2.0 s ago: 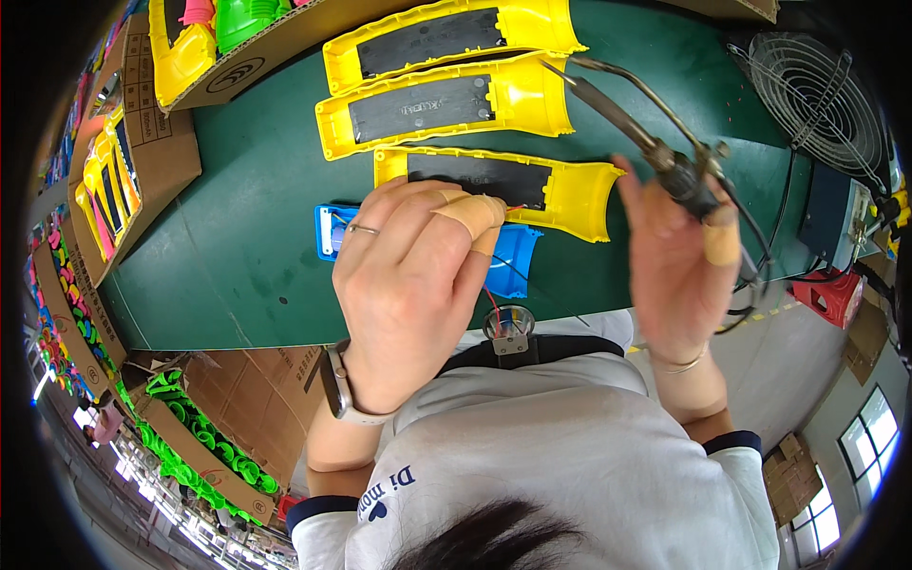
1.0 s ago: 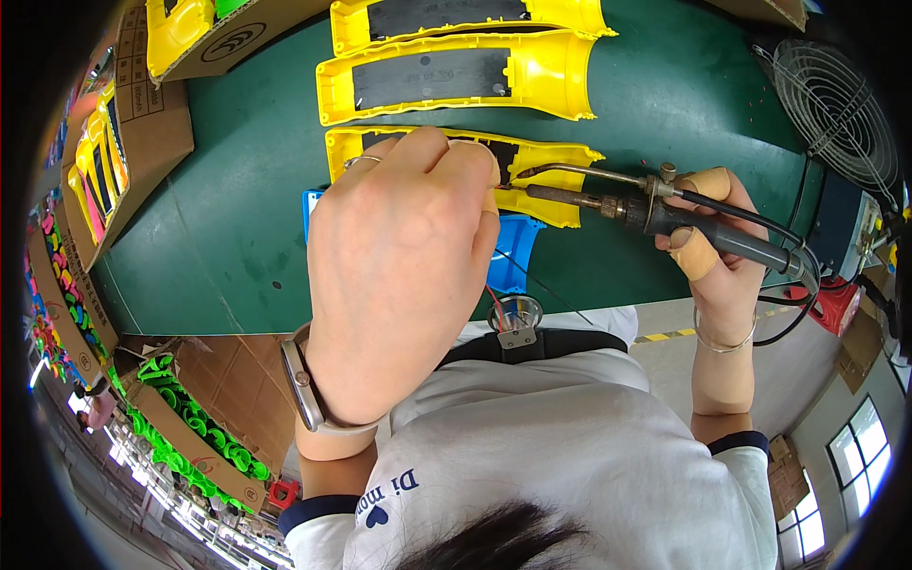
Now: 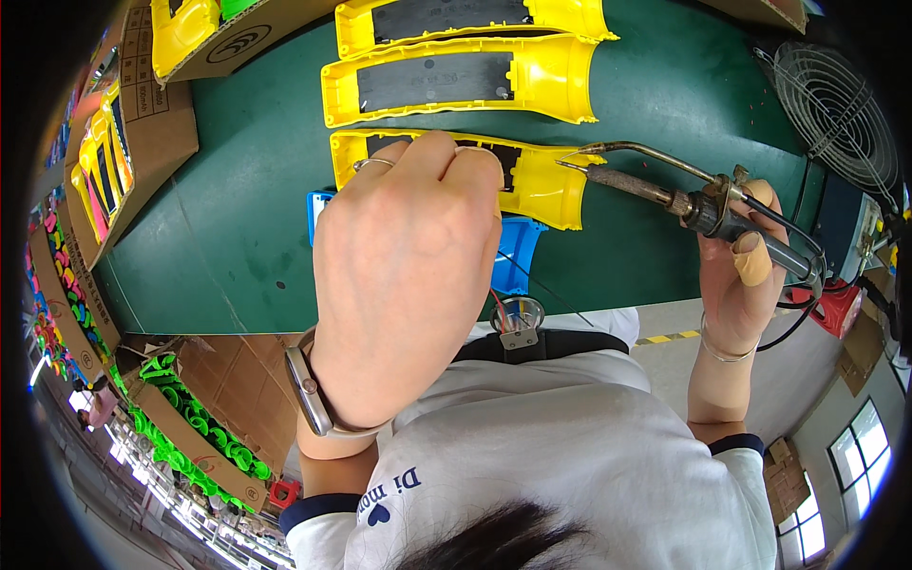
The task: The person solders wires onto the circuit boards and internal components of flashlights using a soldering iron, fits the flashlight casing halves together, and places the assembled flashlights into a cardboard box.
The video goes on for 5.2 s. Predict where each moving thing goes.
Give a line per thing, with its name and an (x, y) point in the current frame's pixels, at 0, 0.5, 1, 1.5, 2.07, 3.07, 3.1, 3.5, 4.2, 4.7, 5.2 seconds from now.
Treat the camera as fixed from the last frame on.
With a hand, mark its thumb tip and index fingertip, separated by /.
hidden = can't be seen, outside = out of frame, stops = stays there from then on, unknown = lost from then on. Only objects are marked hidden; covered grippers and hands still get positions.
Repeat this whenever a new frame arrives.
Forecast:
soldering iron with solder feeder: (704, 212) (707, 212) (691, 227) (597, 182) (569, 179) (593, 169) (606, 167) (642, 177) (679, 202) (653, 282) (623, 283)
left hand: (470, 190)/(471, 188) (472, 198)/(472, 187) (442, 239)/(436, 220) (373, 178)/(372, 163) (380, 164)/(380, 164) (374, 168)/(373, 168) (375, 168)/(373, 169) (379, 169)/(373, 170) (440, 281)/(464, 265) (452, 264)/(450, 246) (445, 261)/(441, 253)
right hand: (745, 242)/(727, 189) (749, 244)/(727, 192) (722, 257)/(717, 200) (634, 206)/(642, 161) (600, 194)/(602, 153) (619, 189)/(609, 149) (632, 187)/(621, 149) (680, 192)/(664, 155) (728, 221)/(703, 182) (682, 306)/(679, 255) (648, 305)/(660, 260)

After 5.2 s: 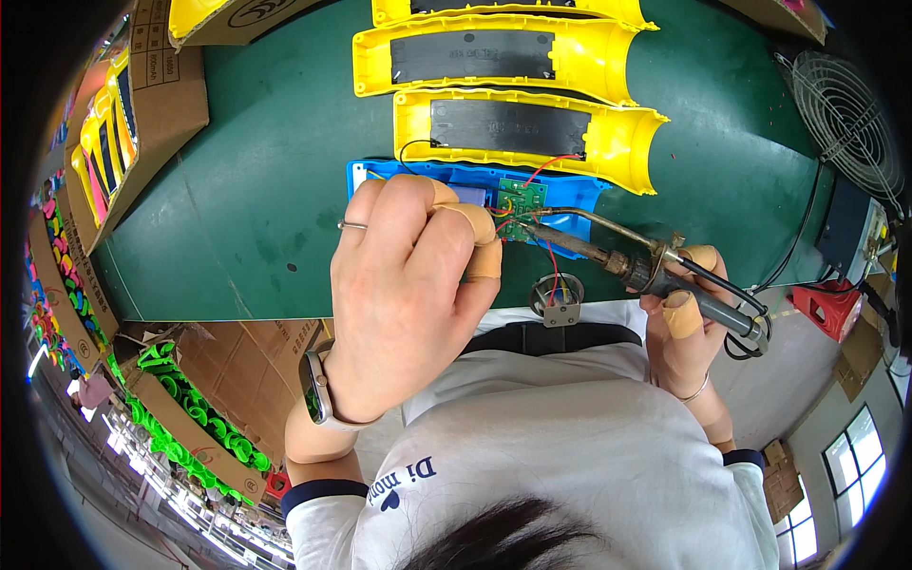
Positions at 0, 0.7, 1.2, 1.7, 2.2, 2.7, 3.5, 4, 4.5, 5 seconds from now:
soldering iron with solder feeder: (646, 275) (690, 260) (708, 240) (728, 230) (696, 226) (682, 249) (661, 246) (736, 213) (749, 204) (778, 206)
yellow casing half with solar panel: (493, 57) (493, 57) (493, 57) (493, 57) (493, 57) (493, 57) (493, 57) (493, 57) (493, 57) (510, 84)
left hand: (470, 246)/(470, 237) (468, 239)/(471, 231) (475, 241)/(475, 224) (342, 287)/(368, 271) (468, 260)/(482, 251) (460, 239)/(484, 228) (459, 250)/(490, 230) (452, 250)/(484, 228) (454, 250)/(481, 233) (458, 143)/(490, 105)
right hand: (671, 297)/(681, 254) (723, 283)/(703, 244) (741, 270)/(722, 228) (775, 269)/(746, 216) (743, 261)/(717, 211) (712, 265)/(705, 221) (690, 260)/(682, 223) (784, 242)/(754, 191) (790, 238)/(766, 194) (815, 242)/(796, 197)

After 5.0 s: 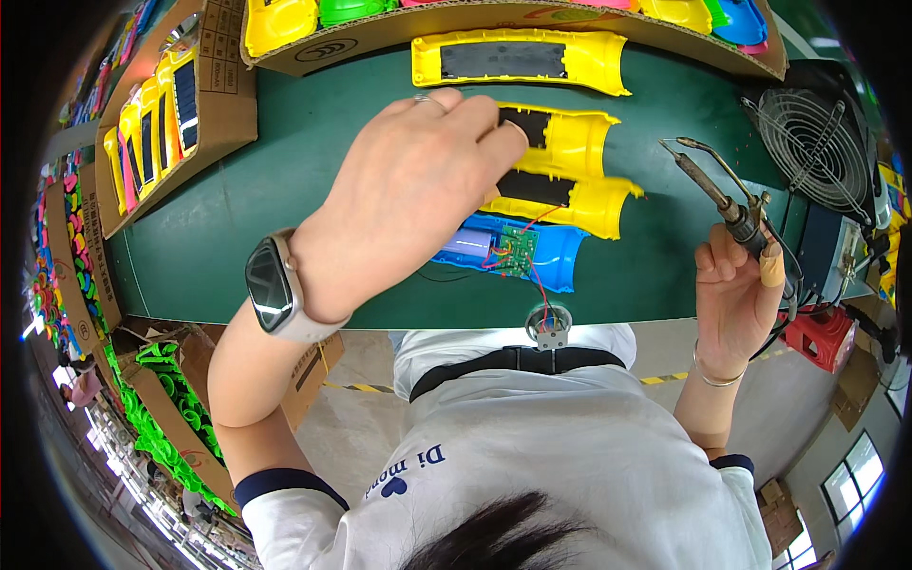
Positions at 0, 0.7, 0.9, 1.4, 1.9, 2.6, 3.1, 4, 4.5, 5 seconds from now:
soldering iron with solder feeder: (742, 227) (751, 210) (768, 202) (773, 196) (753, 211) (757, 176) (738, 184) (664, 195) (648, 191) (703, 187)
blue casing half with battery and circuit board: (484, 247) (480, 245) (188, 85) (129, 141) (124, 160) hidden hidden hidden hidden hidden
yellow casing half with solar panel: (539, 191) (458, 210) (148, 113) (117, 154) (113, 182) hidden hidden hidden hidden hidden
yellow casing half with solar panel: (516, 131) (511, 128) (511, 128) (511, 128) (511, 128) (511, 128) (510, 133) (498, 154) stops
green casing half with battery and circuit board: hidden hidden hidden hidden hidden (502, 179) (492, 200) (471, 212) stops
left hand: (471, 178)/(499, 147) (435, 264)/(433, 189) (187, 163)/(141, 148) (132, 171)/(115, 184) outside (342, 217)/(354, 168) (543, 217)/(552, 187) (502, 175)/(508, 167) (496, 170)/(507, 161) unknown
right hand: (779, 254)/(758, 216) (783, 240)/(764, 204) (793, 230)/(774, 201) (789, 221)/(773, 193) (772, 233)/(759, 205) (780, 205)/(758, 166) (774, 222)/(754, 183) (689, 205)/(684, 179) (672, 201)/(667, 177) (736, 198)/(714, 173)

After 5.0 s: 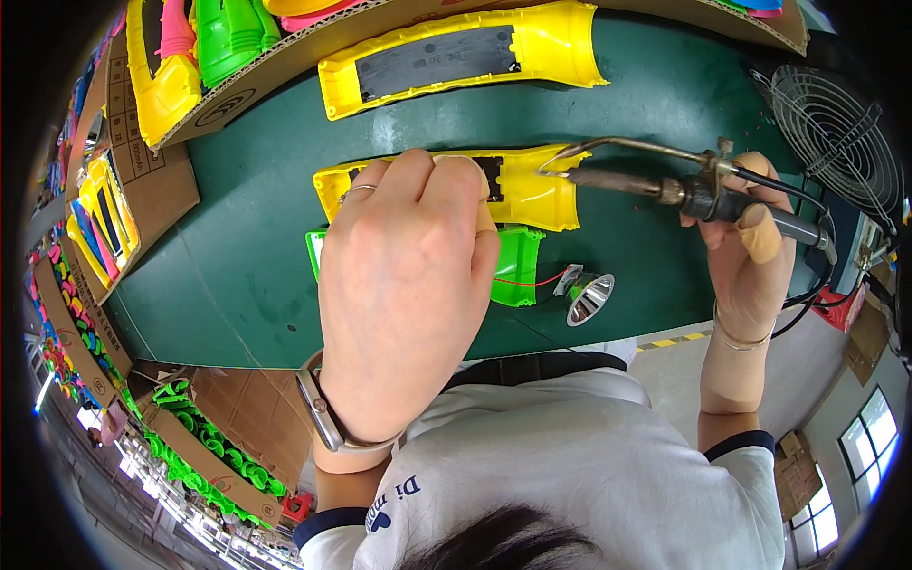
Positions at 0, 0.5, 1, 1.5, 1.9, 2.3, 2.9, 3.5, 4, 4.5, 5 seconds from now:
soldering iron with solder feeder: (704, 198) (710, 199) (723, 203) (652, 214) (599, 194) (562, 215) (532, 218) (628, 199) (657, 208) (683, 280) (638, 305)
right hand: (745, 214)/(719, 178) (755, 221)/(723, 178) (770, 225)/(733, 182) (706, 241)/(686, 179) (635, 217)/(640, 172) (589, 231)/(600, 181) (554, 248)/(568, 197) (659, 233)/(667, 171) (702, 247)/(700, 189) (729, 320)/(713, 256) (673, 337)/(674, 283)

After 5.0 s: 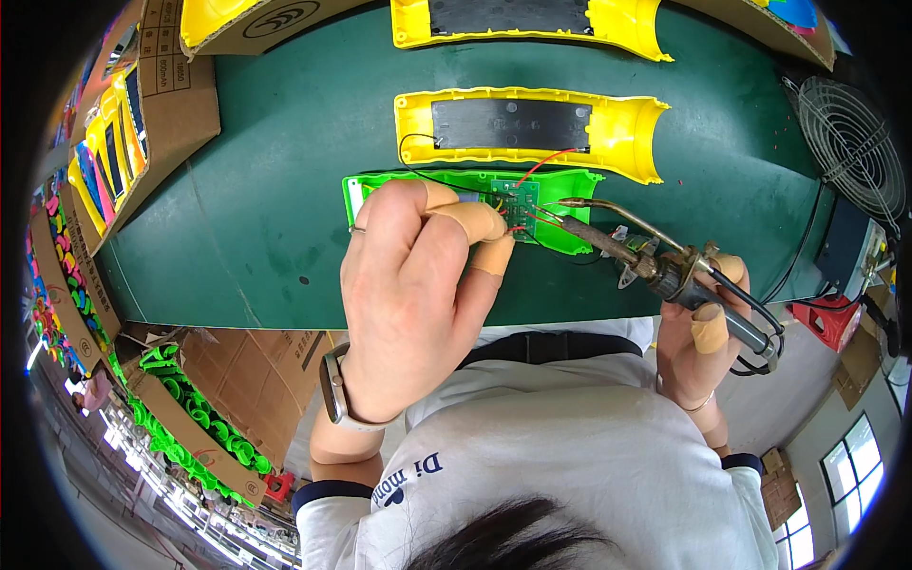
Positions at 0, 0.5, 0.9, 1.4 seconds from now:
soldering iron with solder feeder: (674, 279) (639, 279) (637, 280) (688, 260)
left hand: (492, 248)/(489, 230) (474, 253)/(479, 235) (473, 252)/(480, 232) (474, 245)/(474, 234)
right hand: (711, 310)/(706, 262) (663, 311)/(673, 266) (658, 308)/(671, 267) (722, 290)/(710, 242)

